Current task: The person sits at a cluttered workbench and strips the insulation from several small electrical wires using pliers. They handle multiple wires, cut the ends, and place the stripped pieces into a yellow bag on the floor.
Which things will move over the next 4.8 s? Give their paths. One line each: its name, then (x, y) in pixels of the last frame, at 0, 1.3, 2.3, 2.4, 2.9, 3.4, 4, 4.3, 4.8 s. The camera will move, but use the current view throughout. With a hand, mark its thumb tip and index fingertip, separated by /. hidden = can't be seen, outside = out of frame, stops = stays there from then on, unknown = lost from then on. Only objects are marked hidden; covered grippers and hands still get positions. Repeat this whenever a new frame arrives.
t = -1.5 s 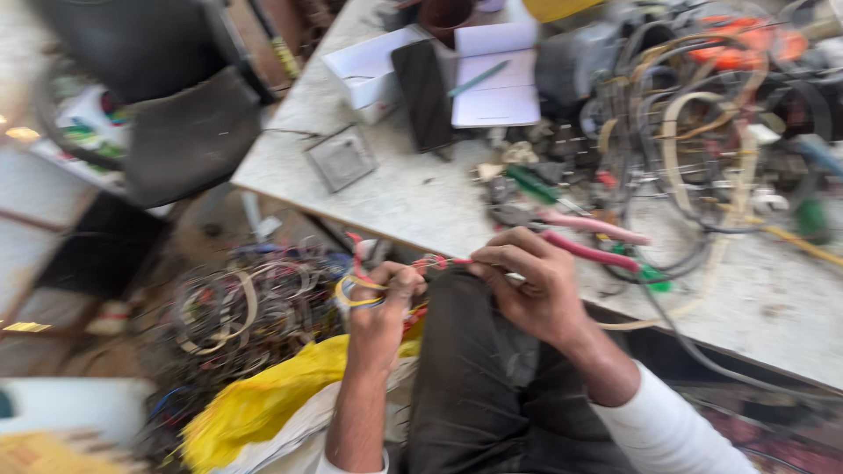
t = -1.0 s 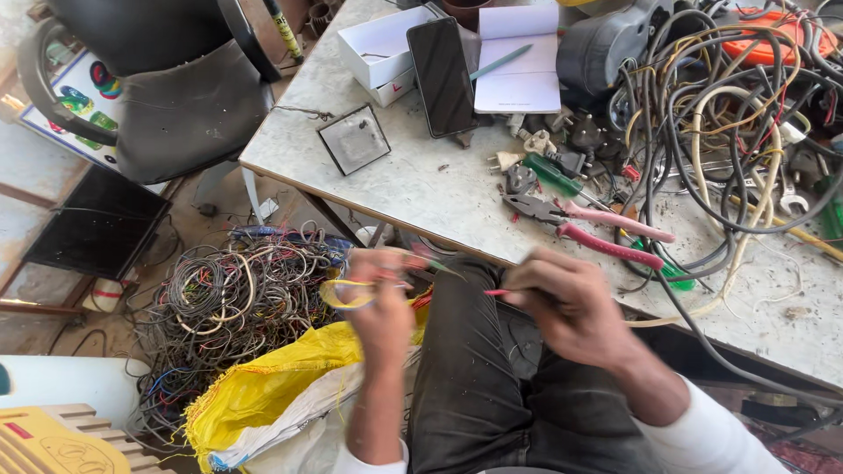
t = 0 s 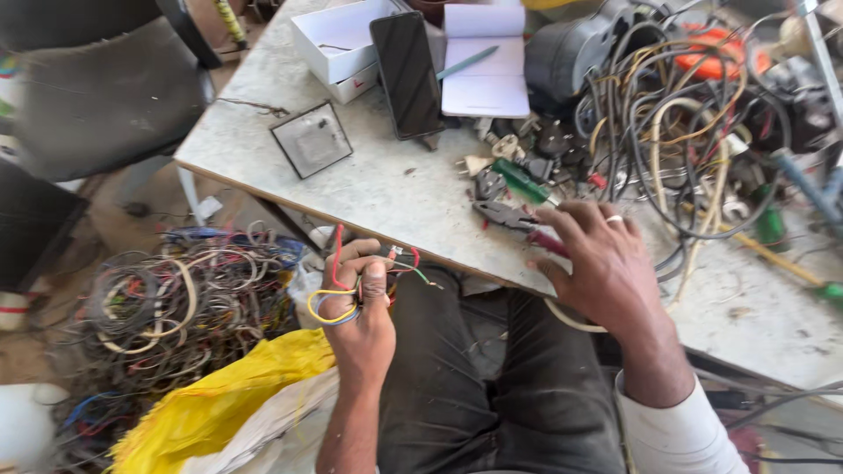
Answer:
pink-handled pliers: (527, 225) (438, 319) (450, 296) (452, 294) (458, 290) (465, 291) (459, 295) stops
small bundle of red, yellow and green wires: (353, 286) (351, 309) (374, 320) (376, 319) (399, 339) (397, 341) (396, 343) (394, 348) (387, 354)
left hand: (377, 259)/(384, 262) (393, 272)/(387, 264) (420, 284)/(410, 272) (423, 287)/(412, 275) (439, 295)/(427, 281) (447, 303)/(435, 288) (446, 303)/(433, 288) (443, 302)/(429, 290) (437, 298)/(423, 292)
right hand: (538, 261)/(540, 210) (429, 352)/(412, 340) (440, 327)/(418, 321) (442, 326)/(421, 320) (448, 325)/(427, 316) (450, 321)/(434, 316) (446, 328)/(426, 311) (444, 332)/(427, 325) (443, 332)/(434, 336)

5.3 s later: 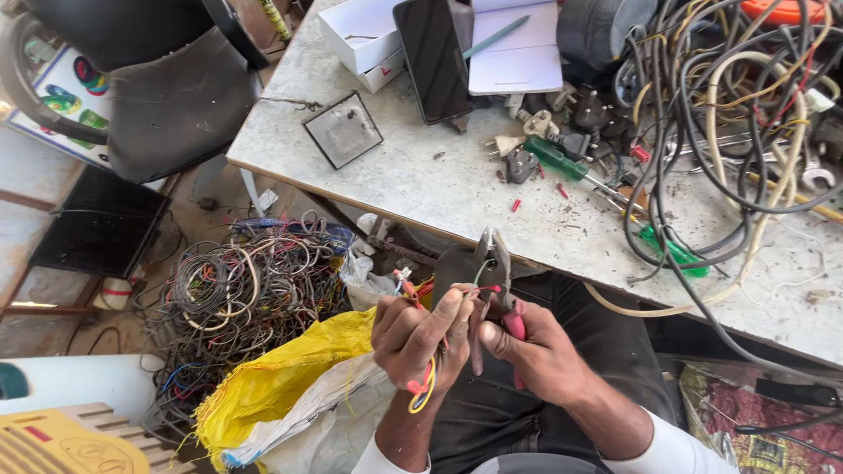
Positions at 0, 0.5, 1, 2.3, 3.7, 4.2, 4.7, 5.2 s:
pink-handled pliers: (494, 295) (494, 296) (539, 244) (540, 203) (551, 206) stops
small bundle of red, yellow and green wires: (425, 355) (427, 360) (375, 286) (381, 290) (281, 163) (258, 134) (261, 129) (261, 137)
left hand: (469, 298)/(452, 292) (472, 304)/(455, 297) (393, 259)/(407, 248) (354, 266)/(381, 273) (300, 145)/(296, 148) (270, 113)/(262, 112) (287, 119)/(278, 112) (289, 138)/(284, 133)
right hand: (480, 326)/(460, 302) (480, 331)/(459, 300) (532, 281)/(514, 265) (531, 236)/(564, 186) stops

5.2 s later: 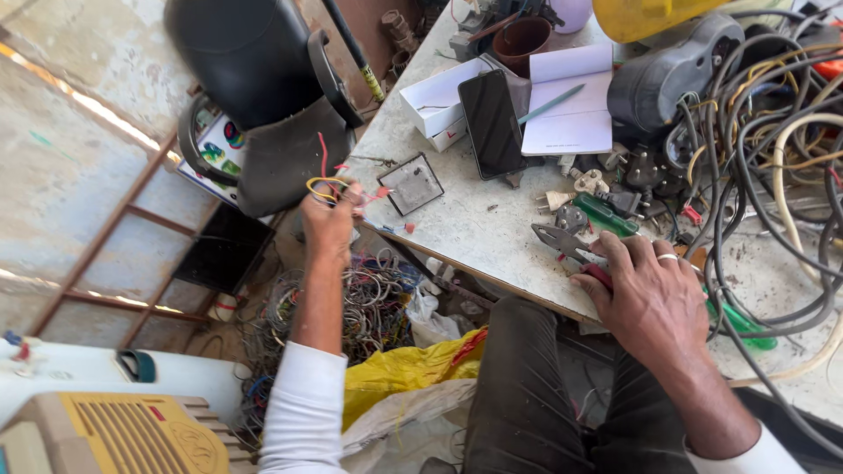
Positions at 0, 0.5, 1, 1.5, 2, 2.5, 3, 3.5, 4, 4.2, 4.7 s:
small bundle of red, yellow and green wires: (337, 190) (247, 276) (309, 321) (452, 334) (466, 351) (463, 349) (441, 338) (364, 222) (369, 215) stops
left hand: (359, 189)/(356, 185) (271, 280)/(267, 274) (333, 324)/(329, 314) (481, 346)/(472, 320) (509, 352)/(507, 347) (500, 346)/(505, 351) (473, 319)/(477, 319) (389, 205)/(387, 207) stops
right hand: (575, 278)/(606, 229) (630, 244)/(638, 241) (622, 273)/(641, 244) (510, 332)/(502, 310) (532, 345)/(524, 339) (536, 343)/(530, 335) (579, 292)/(583, 258) (603, 291)/(618, 244) stops

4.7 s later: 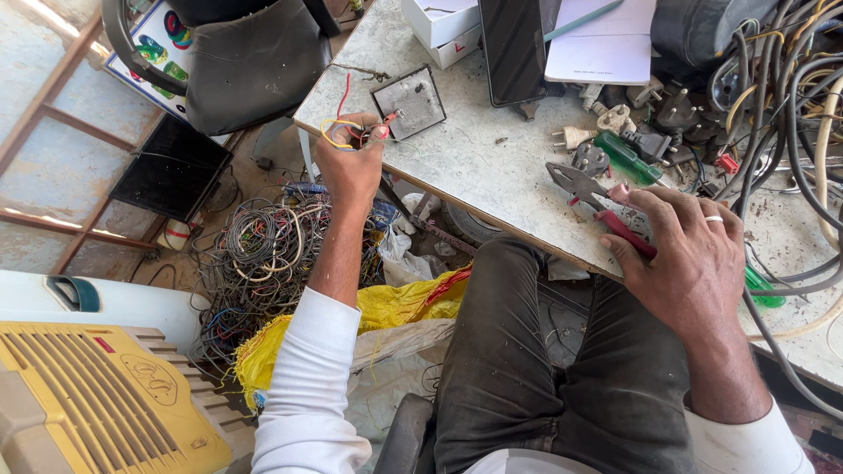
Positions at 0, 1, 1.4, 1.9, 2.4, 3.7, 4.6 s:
small bundle of red, yellow and green wires: (353, 130) (226, 222) hidden hidden hidden hidden hidden
left hand: (384, 132)/(374, 124) (247, 215)/(247, 210) (249, 262)/(195, 277) (407, 357)/(391, 320) (493, 404)/(496, 371) (589, 301)/(588, 270) (654, 323)/(643, 270)
right hand: (606, 245)/(635, 196) (650, 214)/(654, 211) (626, 222)/(631, 216) (606, 232)/(637, 192) (566, 235)/(590, 197) outside outside

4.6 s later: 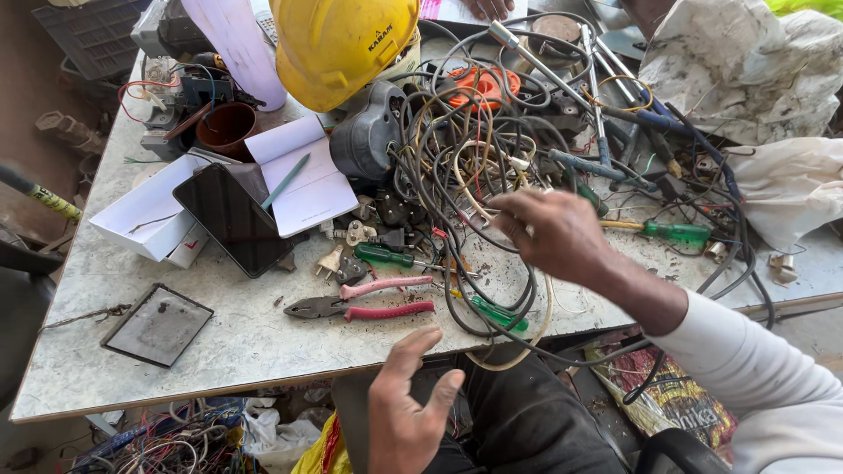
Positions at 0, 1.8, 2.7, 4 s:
short cream cable with exposed colored wires: (485, 211) (444, 96) (317, 360) (307, 363)
left hand: (462, 372)/(435, 333) (488, 377)/(438, 323) (311, 393)/(315, 360) (295, 379)/(314, 366)
right hand: (500, 218)/(495, 205) (528, 7)/(529, 22) (394, 343)/(378, 332) (340, 318)/(339, 329)

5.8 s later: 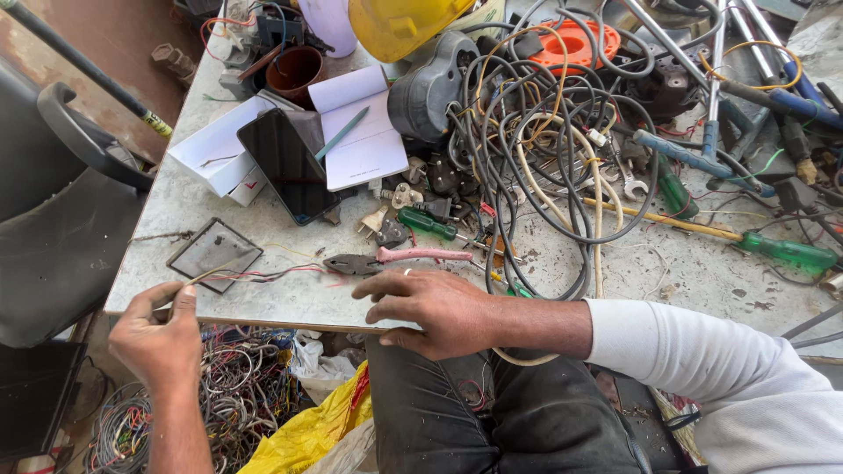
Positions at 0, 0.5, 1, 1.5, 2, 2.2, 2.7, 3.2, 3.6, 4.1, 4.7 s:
short cream cable with exposed colored wires: (195, 280) (204, 265) (204, 262) (211, 261) (210, 253) (216, 250) (211, 248) (213, 250) (215, 253) (212, 245) (222, 259)
left hand: (189, 288)/(179, 285) (198, 281)/(186, 287) (199, 284)/(191, 293) (206, 278)/(198, 281) (205, 269)/(197, 274) (209, 269)/(202, 272) (209, 267)/(202, 273) (211, 266)/(202, 273) (215, 268)/(205, 269) (211, 262)/(201, 267) (222, 272)/(211, 267)
right hand: (386, 347)/(374, 325) (415, 407)/(397, 384) (434, 429)/(412, 404) (433, 420)/(409, 396) (433, 420)/(407, 396) (434, 419)/(406, 395) (434, 416)/(407, 393) stops

